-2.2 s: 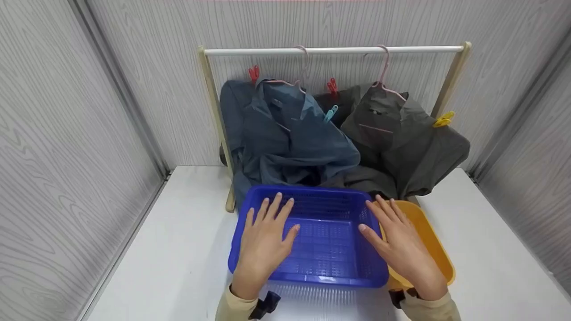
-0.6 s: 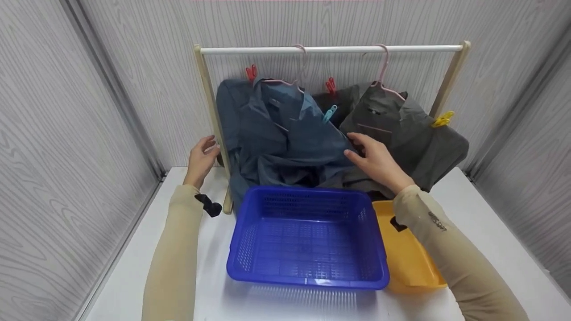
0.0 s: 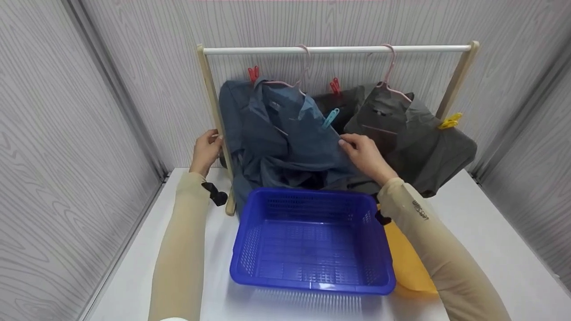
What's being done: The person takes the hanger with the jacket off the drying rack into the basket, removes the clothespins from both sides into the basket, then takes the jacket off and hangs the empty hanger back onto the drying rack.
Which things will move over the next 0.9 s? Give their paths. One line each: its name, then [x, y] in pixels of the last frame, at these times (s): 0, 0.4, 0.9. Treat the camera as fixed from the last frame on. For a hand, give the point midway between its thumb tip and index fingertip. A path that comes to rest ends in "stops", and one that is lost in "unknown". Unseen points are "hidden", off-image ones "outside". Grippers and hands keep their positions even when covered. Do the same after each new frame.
pink wire hanger: [299, 89] [299, 87] [307, 78]
light blue clothespin: [332, 117] [336, 112] [352, 98]
right hand: [334, 136] [342, 133] [362, 118]

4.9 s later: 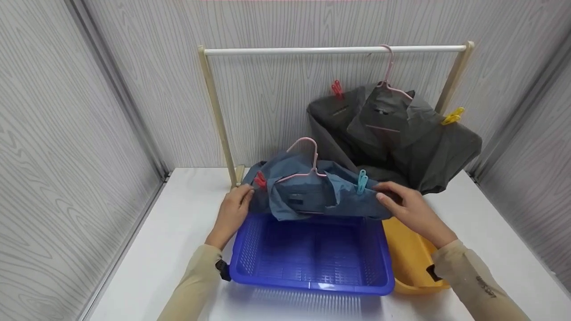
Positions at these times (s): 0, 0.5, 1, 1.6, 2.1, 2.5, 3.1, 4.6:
blue jacket: [314, 190] [315, 190] [315, 191] [317, 191] [318, 191] [318, 191] [319, 190] [333, 189]
light blue clothespin: [362, 182] [361, 181] [363, 183] [393, 188] [416, 224] [415, 235] [392, 251] [392, 251]
right hand: [371, 188] [357, 172] [364, 175] [393, 178] [407, 216] [406, 229] [393, 212] [256, 176]

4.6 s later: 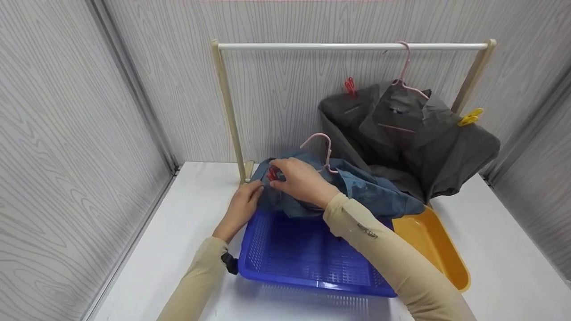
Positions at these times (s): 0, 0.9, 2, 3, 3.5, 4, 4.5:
blue jacket: [344, 187] [343, 188] [347, 183] [328, 188] stops
pink wire hanger: [327, 168] [327, 167] [328, 161] [326, 167] [326, 168] [330, 173] [326, 182]
red clothespin: [272, 176] [273, 174] [294, 180] [423, 204] [444, 215] [408, 246] hidden
left hand: [260, 185] [261, 184] [261, 184] [261, 183] [259, 184] [259, 189] [249, 193]
right hand: [267, 172] [266, 173] [288, 181] [415, 202] [435, 210] [410, 196] [404, 197]

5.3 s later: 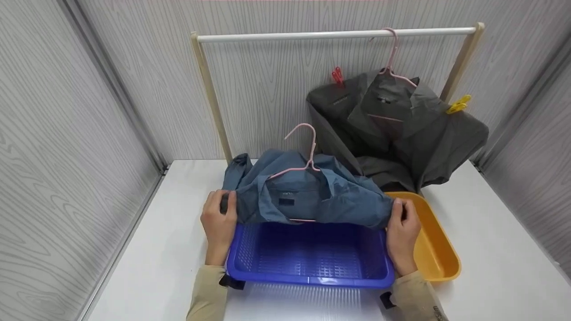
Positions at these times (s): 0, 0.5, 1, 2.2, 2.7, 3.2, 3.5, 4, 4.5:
blue jacket: [309, 193] [307, 194] [299, 193] stops
pink wire hanger: [310, 167] [311, 172] [313, 177] [314, 176] [318, 176] [315, 178] [316, 176] stops
left hand: [230, 190] [231, 190] [229, 196] [263, 186] [267, 175] [227, 196] stops
right hand: [391, 198] [383, 196] [356, 194] [360, 193] [363, 193] [360, 190] [345, 180] [329, 183] [351, 190]

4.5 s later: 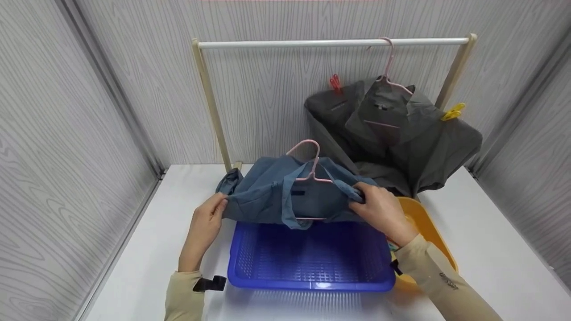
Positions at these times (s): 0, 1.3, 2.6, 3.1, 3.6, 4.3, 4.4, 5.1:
pink wire hanger: [312, 177] [305, 175] [300, 183] [297, 183] [293, 181] [291, 179] [291, 178] [300, 176]
left hand: [225, 198] [220, 197] [215, 196] [215, 195] [210, 195] stops
right hand: [348, 194] [375, 198] [384, 198] [384, 198] [385, 197] [382, 198] stops

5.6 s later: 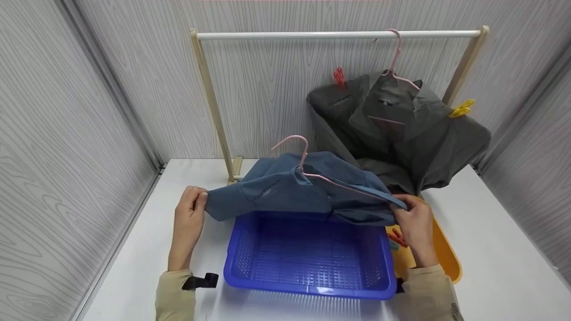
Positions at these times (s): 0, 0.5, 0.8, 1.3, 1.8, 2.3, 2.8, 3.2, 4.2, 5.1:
blue jacket: [302, 190] [303, 191] [303, 190] [300, 189] [299, 188] [295, 188] [291, 187] [289, 187] [290, 194] [290, 194]
pink wire hanger: [302, 173] [300, 177] [297, 173] [294, 170] [294, 165] [291, 161] [289, 157] [289, 157] [298, 162] [309, 169]
right hand: [387, 195] [389, 195] [389, 198] [391, 198] [383, 190] [388, 187] [371, 198] [363, 203] [325, 249] [359, 210]

